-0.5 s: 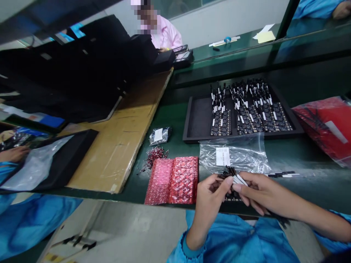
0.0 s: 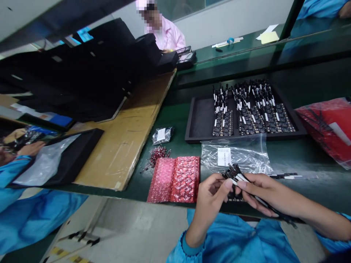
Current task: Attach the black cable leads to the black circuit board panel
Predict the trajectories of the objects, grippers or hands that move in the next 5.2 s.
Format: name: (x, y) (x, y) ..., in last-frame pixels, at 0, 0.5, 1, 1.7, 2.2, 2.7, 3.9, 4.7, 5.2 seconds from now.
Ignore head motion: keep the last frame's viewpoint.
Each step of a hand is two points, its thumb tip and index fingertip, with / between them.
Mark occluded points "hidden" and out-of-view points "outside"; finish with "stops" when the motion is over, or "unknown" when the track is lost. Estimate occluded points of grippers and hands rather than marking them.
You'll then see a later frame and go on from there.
bundle of black cable leads with white labels: (244, 183) (244, 187) (244, 188) (251, 176) (255, 179) hidden (255, 168) (242, 170) (237, 167)
left hand: (230, 183)/(229, 184) (238, 188)/(235, 180) (238, 192)/(234, 176) (243, 198)/(236, 191) (242, 193)/(240, 194) (236, 193)/(237, 205) (226, 194)/(225, 186) (228, 193)/(227, 182) (227, 197)/(223, 192)
right hand: (237, 182)/(238, 195) (233, 196)/(248, 205) (238, 189)/(246, 199) (238, 185)/(249, 188) (248, 198)/(245, 188) unknown

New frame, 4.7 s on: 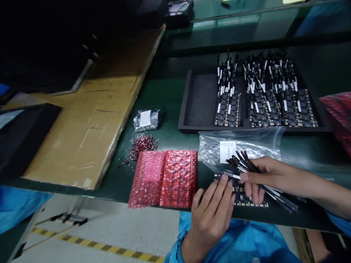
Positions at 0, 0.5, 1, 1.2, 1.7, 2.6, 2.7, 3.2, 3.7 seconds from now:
bundle of black cable leads with white labels: (253, 174) (245, 167) (241, 168) (241, 168) (241, 168) (241, 169) (241, 169) (242, 168) (278, 152)
left hand: (233, 198)/(232, 185) (230, 201)/(226, 195) (230, 201)/(225, 197) (230, 201)/(225, 197) (230, 204)/(225, 199) (231, 197)/(224, 178) stops
right hand: (236, 182)/(247, 192) (233, 183)/(243, 183) (231, 186)/(242, 182) (230, 180)/(240, 182) (233, 186)/(244, 184) (231, 188)/(245, 185) (231, 192)/(245, 184) (229, 182)/(247, 184) (256, 154)/(270, 165)

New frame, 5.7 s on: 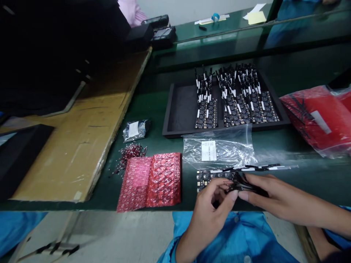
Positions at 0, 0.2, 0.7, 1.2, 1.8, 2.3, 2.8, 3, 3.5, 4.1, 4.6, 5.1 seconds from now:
bundle of black cable leads with white labels: (248, 186) (248, 185) (249, 184) (248, 182) (255, 177) (260, 173) (260, 174) (259, 174) (259, 174) (262, 172) (290, 156) (297, 143)
left hand: (235, 195)/(231, 186) (234, 194)/(231, 189) (234, 192)/(232, 192) (237, 199)/(231, 186) (233, 199)/(233, 195) (249, 212)/(249, 207) (248, 211)/(250, 204) (247, 211)/(251, 202) (249, 207)/(245, 197) (250, 206)/(245, 201) (250, 207)/(246, 201) (247, 214)/(244, 205)
right hand: (238, 198)/(240, 197) (236, 193)/(247, 202) (236, 182)/(246, 201) (238, 196)/(247, 199) unknown

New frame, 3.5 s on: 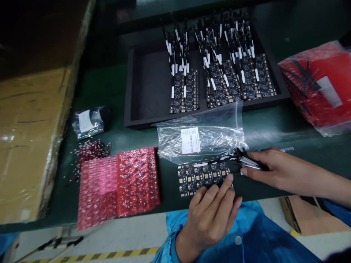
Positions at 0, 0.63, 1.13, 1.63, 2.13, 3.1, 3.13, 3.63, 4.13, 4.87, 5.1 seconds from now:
bundle of black cable leads with white labels: (251, 162) (254, 159) (289, 140) (308, 124) (244, 168) (243, 166) stops
left hand: (238, 200)/(234, 190) (240, 199)/(234, 194) (240, 199)/(236, 193) (236, 208)/(234, 199) (224, 199)/(221, 190) (227, 198)/(225, 186) (227, 198)/(226, 186) (228, 198)/(225, 181) (229, 195)/(225, 178) (230, 195)/(227, 180) (230, 195)/(225, 177)
right hand: (237, 172)/(248, 177) (240, 172)/(251, 173) (273, 148)/(287, 159) (283, 135)/(297, 145) (229, 197)/(249, 185) (231, 180)/(242, 180) (232, 180)/(242, 180) unknown

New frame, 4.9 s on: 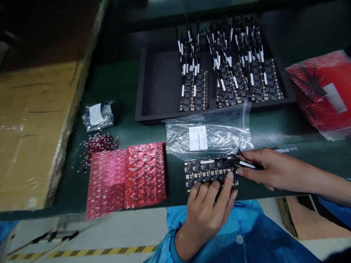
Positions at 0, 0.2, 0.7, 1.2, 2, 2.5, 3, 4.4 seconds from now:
bundle of black cable leads with white labels: (250, 164) (250, 164) (285, 135) (248, 164) (239, 166) (239, 166) (241, 164) (241, 164)
left hand: (235, 193)/(233, 177) (235, 192)/(231, 175) (235, 192)/(232, 175) (230, 201)/(228, 185) (226, 197)/(226, 182) (224, 194)/(223, 178) (225, 194)/(221, 177) (226, 191)/(224, 175)
right hand: (233, 177)/(247, 176) (233, 177)/(250, 176) (264, 138)/(282, 149) (229, 180)/(250, 180) (227, 176)/(240, 180) (225, 178)/(240, 180) (225, 176)/(237, 177) (226, 169)/(235, 176)

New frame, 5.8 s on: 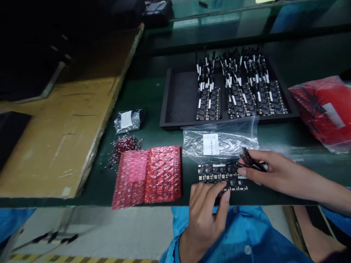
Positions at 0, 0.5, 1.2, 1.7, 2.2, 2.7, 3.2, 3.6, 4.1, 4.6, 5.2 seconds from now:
bundle of black cable leads with white labels: (256, 164) (241, 172) (239, 173) (239, 173) (242, 172) (265, 150) (267, 142) (270, 139) (307, 124) (314, 130) (285, 158)
black cable lead with white labels: hidden hidden hidden hidden hidden (275, 195) (275, 195) (275, 195) (273, 191) (217, 140) (247, 166)
left hand: (227, 194)/(227, 184) (226, 199)/(226, 195) (226, 199)/(224, 184) (227, 195)/(226, 180) (228, 194)/(225, 179) (227, 193)/(225, 178) (230, 199)/(230, 184) (275, 230)/(271, 219) (270, 229)/(267, 232) (215, 163)/(215, 162) (242, 198)/(248, 201)
right hand: (234, 174)/(241, 174) (227, 181)/(239, 183) (231, 198)/(233, 187) (233, 199)/(237, 183) (232, 195)/(240, 186) (243, 148)/(256, 158) (244, 130)/(256, 141) (247, 128)/(257, 138) (290, 97)/(289, 106) (290, 109)/(284, 119) (266, 133)/(258, 142)

